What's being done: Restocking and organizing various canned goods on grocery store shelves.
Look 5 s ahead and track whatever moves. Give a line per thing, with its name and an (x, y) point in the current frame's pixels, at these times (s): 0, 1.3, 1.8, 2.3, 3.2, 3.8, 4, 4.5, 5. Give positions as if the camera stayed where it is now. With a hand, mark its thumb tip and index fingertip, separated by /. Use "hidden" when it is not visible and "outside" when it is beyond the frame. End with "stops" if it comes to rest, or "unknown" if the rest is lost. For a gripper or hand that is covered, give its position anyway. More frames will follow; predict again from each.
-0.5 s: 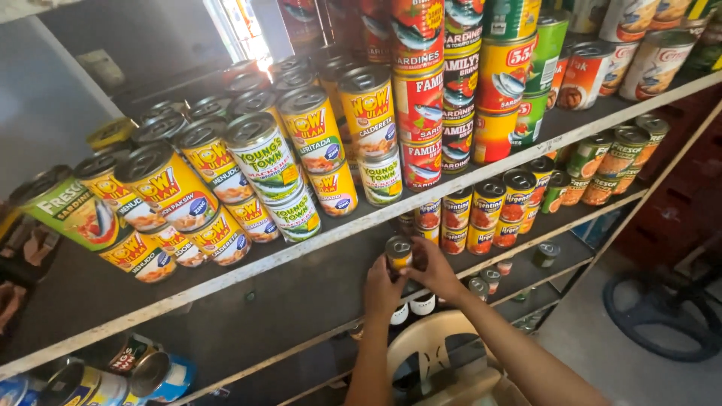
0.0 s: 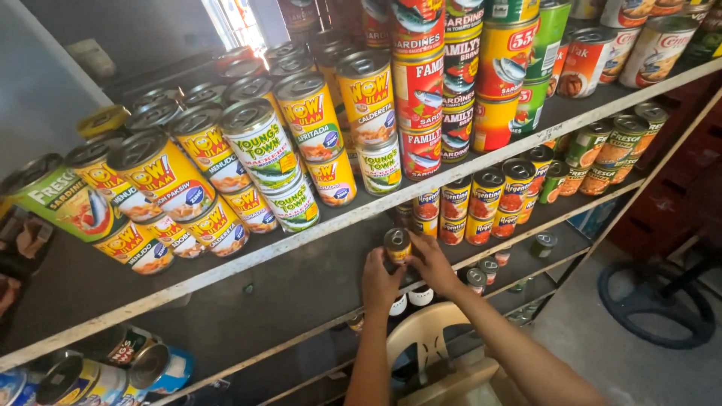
small yellow food can: (397, 246) (408, 267) stops
yellow Wow Ulam caldereta can: (368, 97) (368, 97) (368, 97) (359, 103) (410, 244) (390, 235) (391, 233) (383, 225) (378, 228)
left hand: (403, 267)/(387, 249) (399, 237)/(391, 222) (375, 128)/(330, 84) (380, 138)/(329, 94) (416, 266)/(391, 235) (394, 252)/(373, 232) (395, 253)/(377, 234) (398, 248)/(376, 231) (388, 257)/(371, 242)
right hand: (407, 258)/(409, 232) (412, 220)/(408, 204) (389, 124)/(390, 70) (387, 122)/(375, 76) (411, 268)/(415, 215) (396, 244)/(394, 217) (397, 245)/(393, 218) (396, 250)/(395, 225) (403, 265)/(400, 244)

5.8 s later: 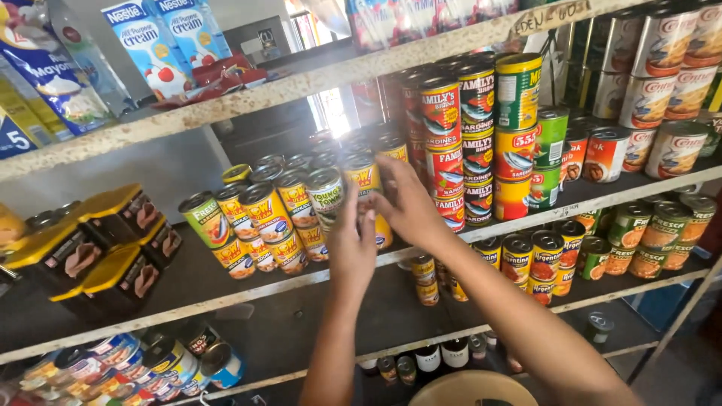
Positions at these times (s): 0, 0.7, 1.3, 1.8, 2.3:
yellow Wow Ulam afritada can: (361, 177) (365, 166) (408, 212) (445, 300) (435, 299)
left hand: (369, 212)/(349, 181) (361, 198)/(349, 171) (401, 233)/(388, 204) (441, 311)/(430, 292) (434, 307)/(426, 290)
right hand: (374, 198)/(380, 157) (363, 189)/(381, 147) (422, 240)/(426, 196) (456, 314)/(457, 285) (443, 310)/(444, 288)

